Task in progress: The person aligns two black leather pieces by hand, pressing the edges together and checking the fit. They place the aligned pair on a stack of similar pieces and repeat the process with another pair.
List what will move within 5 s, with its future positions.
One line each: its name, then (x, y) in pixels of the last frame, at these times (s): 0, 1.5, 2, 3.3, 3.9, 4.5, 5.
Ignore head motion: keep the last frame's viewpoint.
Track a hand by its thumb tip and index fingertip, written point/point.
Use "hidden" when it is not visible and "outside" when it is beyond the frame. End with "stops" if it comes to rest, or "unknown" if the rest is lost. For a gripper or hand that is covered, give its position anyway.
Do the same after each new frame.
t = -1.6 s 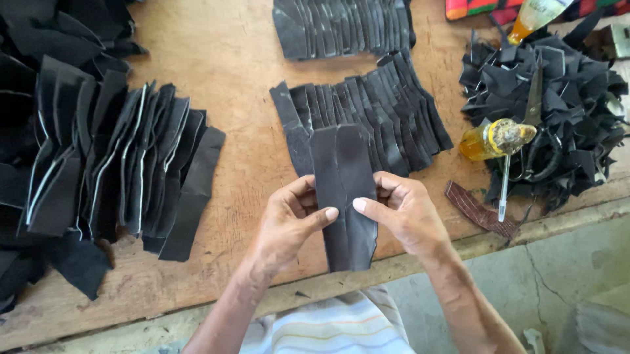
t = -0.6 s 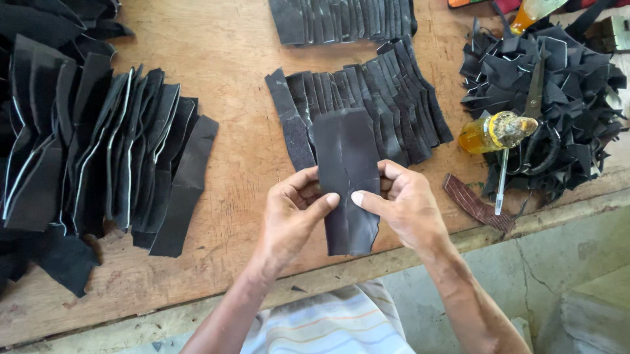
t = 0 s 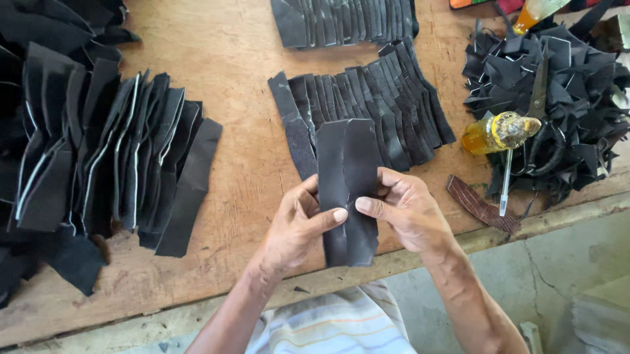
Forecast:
joined pair of black leather pieces: (348, 192) (352, 202) (338, 189) (295, 224) (284, 227) (288, 234) (287, 232)
left hand: (346, 214)/(347, 181) (348, 230)/(341, 188) (321, 247)/(321, 227) (249, 279)/(199, 253) (301, 286)/(297, 239) (292, 297)/(291, 253) (307, 285)/(312, 235)
right hand: (360, 205)/(351, 183) (351, 173)/(348, 165) (361, 122)/(355, 134) (342, 241)/(346, 181) (319, 246)/(323, 212) (339, 247)/(345, 215) (349, 251)/(325, 232)

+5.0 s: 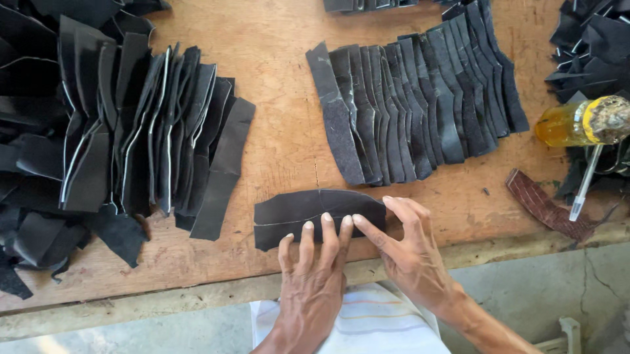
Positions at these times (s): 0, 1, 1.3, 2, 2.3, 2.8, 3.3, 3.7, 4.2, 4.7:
joined pair of black leather pieces: (319, 215) (323, 228) (322, 235) (348, 204) (370, 147) outside outside stops
left hand: (336, 269)/(344, 222) (275, 258)/(268, 237) (331, 266)/(322, 231) (351, 236)/(336, 173) (320, 189)/(293, 123) (307, 178)/(302, 155) (384, 121)/(390, 85) outside outside outside
right hand: (382, 240)/(358, 220) (387, 240)/(386, 233) (386, 266)/(397, 257) (383, 246)/(406, 209) (368, 202)/(375, 162) (300, 25)/outside (486, 19)/outside outside outside outside

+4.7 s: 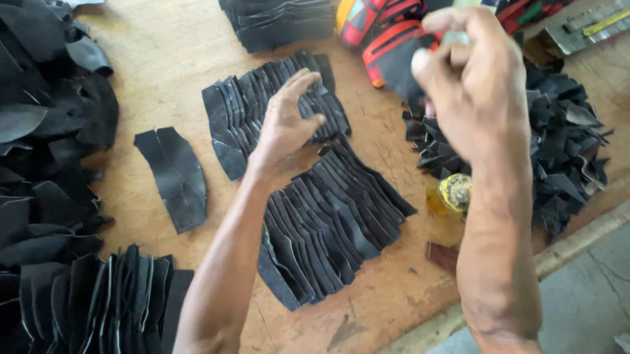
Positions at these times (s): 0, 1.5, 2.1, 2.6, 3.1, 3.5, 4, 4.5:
wide curved black leather piece: (406, 69) (233, 325) (256, 288) (256, 292) (261, 293) (266, 293) (307, 298) (375, 284)
left hand: (335, 116)/(328, 60) (240, 299)/(246, 291) (270, 277)/(254, 266) (281, 274)/(255, 274) (282, 277)/(263, 279) (290, 277)/(270, 271) (336, 289)/(317, 276) (364, 293)/(370, 242)
right hand: (420, 61)/(431, 31) (386, 190)/(391, 171) (399, 199)/(405, 178) (388, 228)/(394, 202) (385, 225)/(391, 210) (403, 222)/(389, 208) (385, 228)/(388, 204) (402, 224)/(400, 182)

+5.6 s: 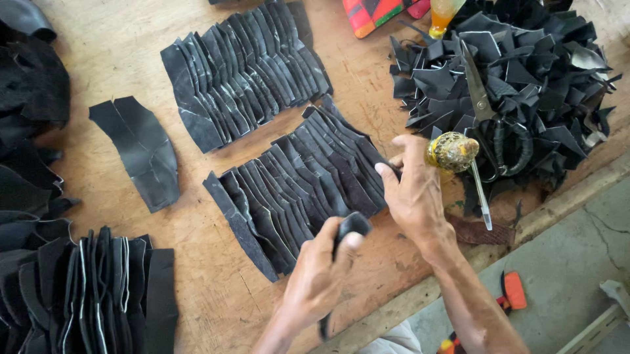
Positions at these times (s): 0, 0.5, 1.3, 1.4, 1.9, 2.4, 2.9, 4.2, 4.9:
wide curved black leather piece: (342, 251) (326, 273) (325, 286) (327, 289) (306, 289) (305, 302) (294, 298) (273, 273) (275, 273)
left hand: (360, 237)/(354, 233) (338, 257)/(345, 249) (341, 272)/(345, 255) (340, 280)/(345, 254) (315, 270)/(322, 271) (312, 283)/(319, 268) (304, 275)/(308, 267) (272, 252)/(276, 239) (272, 255)/(278, 242)
right hand: (381, 165)/(395, 142) (389, 181)/(395, 156) (377, 201)/(378, 184) (380, 200)/(376, 182) (366, 212)/(367, 197) (347, 213)/(347, 196) (343, 200)/(345, 191) (332, 217)/(327, 194) (339, 191)/(332, 183)

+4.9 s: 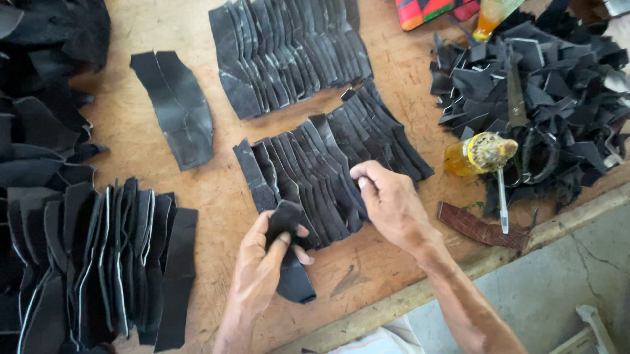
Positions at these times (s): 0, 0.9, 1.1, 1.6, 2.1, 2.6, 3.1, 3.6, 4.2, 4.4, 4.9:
wide curved black leather piece: (288, 251) (320, 240) (308, 245) (328, 225) (335, 216) (335, 223) (298, 230) (295, 207) (293, 256) (254, 257) (277, 259)
narrow notched black leather piece: hidden (346, 203) (344, 211) (352, 194) (345, 155) (349, 38) (379, 122) (371, 163) (353, 230) (347, 240) (322, 249)
left hand: (287, 233)/(294, 221) (341, 236)/(325, 220) (330, 233)/(312, 225) (335, 229)/(332, 200) (341, 236)/(333, 188) (339, 227)/(335, 186) (307, 206)/(320, 203) (290, 210)/(300, 174) (302, 266)/(294, 225) (269, 260)/(267, 228) (310, 263)/(298, 240)
right hand: (362, 178)/(355, 170) (348, 231)/(347, 217) (356, 207)/(354, 197) (367, 197)/(362, 185) (366, 135)/(366, 141) (359, 75)/(392, 10) (378, 125)/(385, 93) (377, 176)/(372, 150) (356, 234)/(351, 208) (348, 244)/(334, 214) (371, 239)/(400, 209)

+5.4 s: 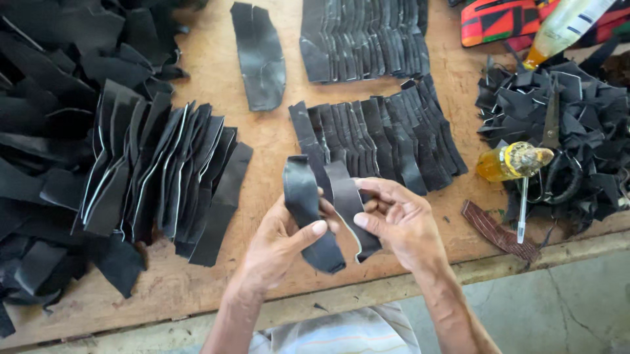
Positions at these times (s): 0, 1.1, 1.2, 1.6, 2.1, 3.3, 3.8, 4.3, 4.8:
wide curved black leather piece: (308, 214) (308, 223) (309, 224) (327, 227) (331, 231) (331, 231) (329, 222) stops
left hand: (325, 231)/(321, 202) (318, 221)/(319, 206) (319, 221)/(319, 203) (333, 226)/(331, 202) (338, 231)/(338, 208) (337, 230)/(337, 208) (335, 227)/(333, 207) (337, 226)/(332, 207) (340, 223)/(330, 208)
right hand: (360, 220)/(361, 184) (346, 217)/(348, 203) (347, 218)/(347, 200) (353, 221)/(352, 204) (360, 224)/(358, 206) (354, 223)/(352, 208) (351, 223)/(351, 207) (350, 229)/(349, 213) (354, 221)/(354, 207)

